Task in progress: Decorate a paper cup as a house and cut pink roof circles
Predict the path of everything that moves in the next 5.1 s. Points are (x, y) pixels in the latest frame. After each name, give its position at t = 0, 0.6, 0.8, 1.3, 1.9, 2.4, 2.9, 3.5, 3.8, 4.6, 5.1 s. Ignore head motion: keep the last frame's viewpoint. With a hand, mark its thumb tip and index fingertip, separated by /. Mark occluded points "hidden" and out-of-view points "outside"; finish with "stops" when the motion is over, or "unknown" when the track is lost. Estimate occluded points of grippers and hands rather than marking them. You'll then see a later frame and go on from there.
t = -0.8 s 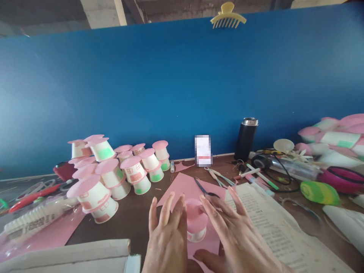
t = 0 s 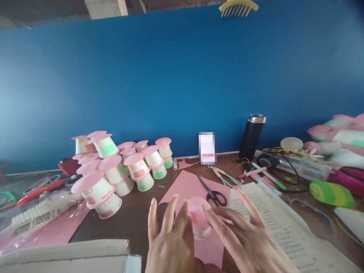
house-decorated paper cup with pink roof: (199, 218) (199, 217) (199, 217) (199, 218) (200, 217) (201, 217) (199, 217) (198, 216) (197, 216) (212, 198) (211, 199)
left hand: (193, 232)/(193, 217) (197, 236)/(203, 224) (195, 235)/(202, 220) (204, 236)/(205, 222) (199, 233)/(202, 226) (203, 235)/(206, 223) (209, 236)/(208, 222) (172, 225)/(178, 197) (176, 224)/(183, 196) (191, 215)/(194, 203) (198, 215)/(197, 221)
right hand: (214, 246)/(203, 209) (215, 246)/(199, 212) (214, 245)/(199, 212) (219, 244)/(201, 206) (224, 223)/(209, 194) (223, 222)/(206, 194) (220, 226)/(202, 196) (206, 232)/(211, 188) (203, 225)/(206, 189) (223, 193)/(210, 197) (219, 191)/(209, 198)

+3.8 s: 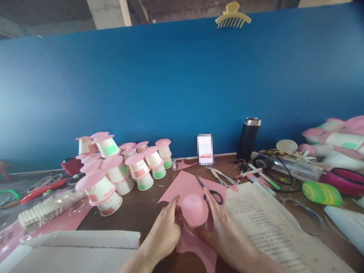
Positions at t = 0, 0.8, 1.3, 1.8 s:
house-decorated paper cup with pink roof: (195, 214) (208, 196) (208, 197) (190, 191)
left hand: (174, 221)/(181, 195) (188, 211)/(191, 200) (195, 211)/(193, 217) (185, 201)/(181, 218)
right hand: (200, 222)/(203, 188) (218, 191)/(207, 195) (214, 189)/(205, 196) (211, 193)/(203, 202)

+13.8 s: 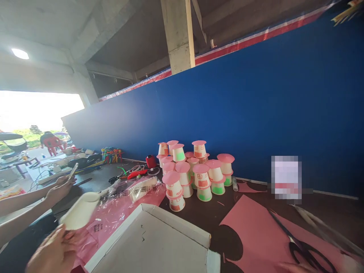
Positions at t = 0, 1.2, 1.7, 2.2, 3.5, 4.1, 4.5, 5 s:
plain white paper cup: hidden hidden (294, 235) (304, 239) (279, 252) (279, 251) (261, 225) (268, 226)

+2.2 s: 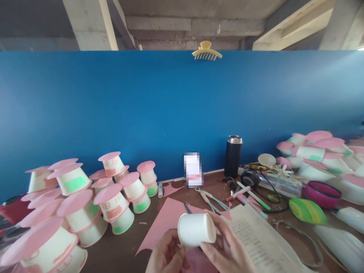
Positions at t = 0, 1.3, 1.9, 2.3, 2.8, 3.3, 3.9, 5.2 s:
plain white paper cup: (196, 230) (185, 252) (184, 252) (171, 234) (175, 233) (171, 262) outside outside
white marker with pink end: (239, 193) (239, 193) hidden hidden hidden (213, 189) (200, 237) (194, 252)
pink marker cap: (230, 198) (230, 198) hidden hidden hidden (203, 178) (195, 209) (167, 237)
right hand: (205, 236)/(205, 214) (211, 223)/(205, 227) (230, 185)/(229, 189) (237, 192)/(239, 191) unknown

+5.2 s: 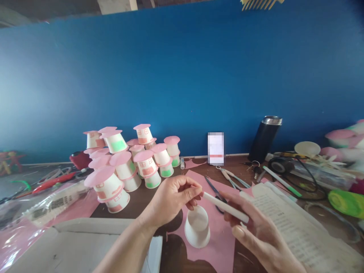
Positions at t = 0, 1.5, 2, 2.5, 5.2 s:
white marker with pink end: (224, 206) (253, 205) (247, 214) (255, 236) (221, 266)
pink marker cap: (198, 192) hidden hidden (161, 186) (161, 186)
left hand: (203, 187)/(202, 194) (180, 181)/(181, 185) (174, 187)/(174, 189) (212, 244)/(207, 210) (209, 244)/(197, 227)
right hand: (231, 222)/(221, 194) (232, 200)/(225, 193) (228, 210)/(218, 202) (227, 229)/(231, 239) (213, 258)/(210, 266)

